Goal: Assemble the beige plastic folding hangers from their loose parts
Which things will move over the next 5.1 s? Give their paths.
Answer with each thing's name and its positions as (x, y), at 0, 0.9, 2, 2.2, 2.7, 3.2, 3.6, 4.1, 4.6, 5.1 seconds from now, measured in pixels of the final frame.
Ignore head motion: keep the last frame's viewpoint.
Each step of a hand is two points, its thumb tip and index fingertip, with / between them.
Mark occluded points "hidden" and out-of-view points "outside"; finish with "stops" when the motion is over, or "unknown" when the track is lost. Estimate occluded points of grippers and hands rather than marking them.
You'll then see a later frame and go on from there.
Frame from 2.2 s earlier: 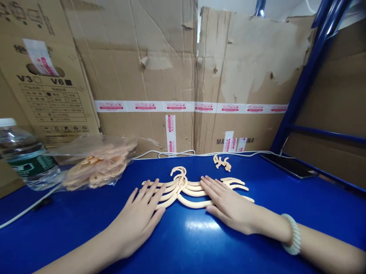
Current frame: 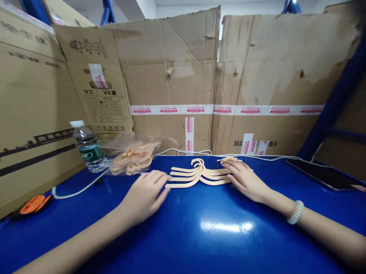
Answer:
beige plastic hanger body: (199, 178) (199, 178) (199, 178) (199, 178) (201, 173) (201, 173) (201, 173) (201, 173) (202, 175) (204, 168)
beige hanger end piece: hidden hidden hidden hidden hidden hidden (221, 154) (188, 189) (164, 167) (161, 166)
left hand: (168, 187)/(172, 180) (113, 171)/(102, 179) unknown
right hand: (227, 175)/(220, 167) (227, 177)/(221, 179) (232, 173)/(226, 173) (231, 175)/(225, 174) (230, 175)/(228, 178) (224, 161)/(220, 160) (223, 151)/(223, 153) (199, 200)/(205, 198) (220, 178)/(219, 179) (218, 175)/(221, 178)

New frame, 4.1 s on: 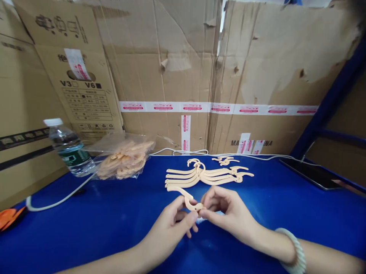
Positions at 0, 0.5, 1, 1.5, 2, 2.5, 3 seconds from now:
beige plastic hanger body: (200, 179) (199, 178) (201, 170) (213, 172) (218, 178) (216, 181) (208, 176)
beige hanger end piece: (186, 198) (159, 173) (156, 171) (158, 171) (161, 175) (161, 176) (152, 177)
left hand: (200, 213)/(197, 212) (169, 182)/(165, 186) (165, 180)/(160, 181) (173, 176)/(168, 180) (175, 181)/(171, 185) (175, 181)/(169, 187) (173, 180)/(163, 186)
right hand: (199, 212)/(204, 208) (218, 181)/(217, 182) (216, 178)/(219, 181) (224, 178)/(222, 178) (226, 180)/(223, 178) (226, 182)/(222, 180) (222, 184)/(220, 187)

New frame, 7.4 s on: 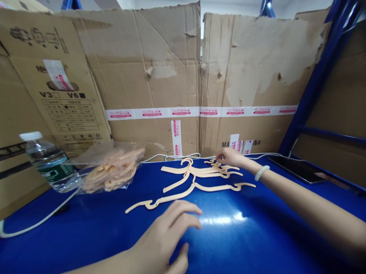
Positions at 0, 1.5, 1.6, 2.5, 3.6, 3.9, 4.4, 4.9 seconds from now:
beige plastic hanger body: (189, 172) (189, 172) (189, 172) (188, 170) (204, 190) (198, 192) (201, 177) (195, 188)
beige hanger end piece: (216, 160) (184, 201) (176, 202) (145, 190) (146, 191) (140, 195) (137, 200) (141, 220)
right hand: (215, 160)/(216, 160) (194, 207)/(194, 204) (189, 219)/(188, 217) (209, 174)/(211, 174) (221, 189)/(220, 190) (220, 194)/(217, 193) (219, 191)/(218, 189) (217, 196)/(221, 199)

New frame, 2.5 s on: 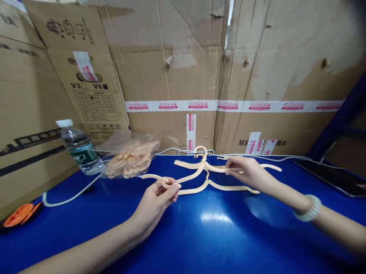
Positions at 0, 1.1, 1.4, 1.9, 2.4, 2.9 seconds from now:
beige plastic hanger body: (204, 164) (222, 187) (217, 189) (220, 174) (211, 184) (209, 187)
beige hanger end piece: (161, 180) (161, 181) (156, 184) (153, 189) (158, 208) (157, 194)
left hand: (182, 183)/(177, 185) (175, 186)/(170, 189) (176, 189)/(166, 192) (173, 188)/(166, 189) (196, 263)/(210, 235) (193, 246)/(200, 215)
right hand: (226, 171)/(229, 172) (241, 189)/(240, 189) (240, 194)/(237, 192) (240, 190)/(238, 188) (235, 195)/(238, 199) (234, 194)/(234, 198)

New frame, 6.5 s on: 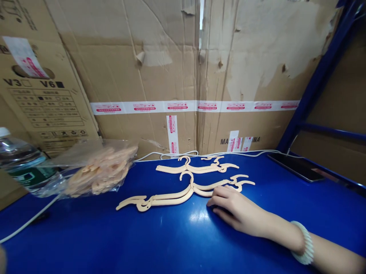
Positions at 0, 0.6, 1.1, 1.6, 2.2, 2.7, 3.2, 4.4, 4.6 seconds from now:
beige plastic hanger body: (188, 167) (188, 167) (188, 167) (188, 167) (188, 167) (186, 167) (195, 154) (206, 195) (202, 193)
beige hanger end piece: (212, 158) (212, 158) (210, 158) (204, 145) (174, 218) (160, 207) (133, 183) (140, 185) (137, 186)
right hand: (216, 208)/(208, 210) (218, 175)/(212, 176) (204, 159)/(203, 155) (202, 146)/(200, 146) (188, 207)/(191, 207) (205, 172)/(203, 172) (211, 168)/(209, 165) (223, 198)/(216, 197) (223, 199)/(214, 196)

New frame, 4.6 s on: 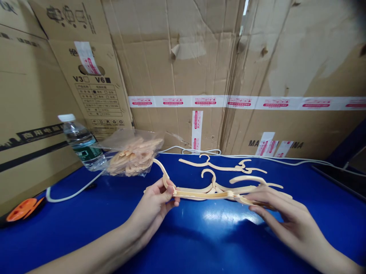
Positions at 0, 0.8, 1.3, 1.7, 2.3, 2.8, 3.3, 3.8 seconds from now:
beige plastic hanger body: (230, 195) (226, 174) (214, 196) (218, 193) (217, 189) stops
beige hanger end piece: (165, 175) (158, 186) (158, 198) (163, 192) stops
left hand: (184, 187)/(173, 191) (207, 246)/(213, 227) (207, 272)/(213, 227) (211, 269)/(212, 223) (208, 262)/(215, 222) (207, 256)/(215, 221) (204, 248)/(213, 219) (203, 253)/(215, 230)
right hand: (254, 206)/(245, 201) (251, 201)/(242, 195) (244, 207)/(241, 213) (249, 199)/(243, 203) (251, 197)/(243, 200) (251, 199)/(242, 200) (249, 199)/(241, 200) (244, 210)/(239, 217)

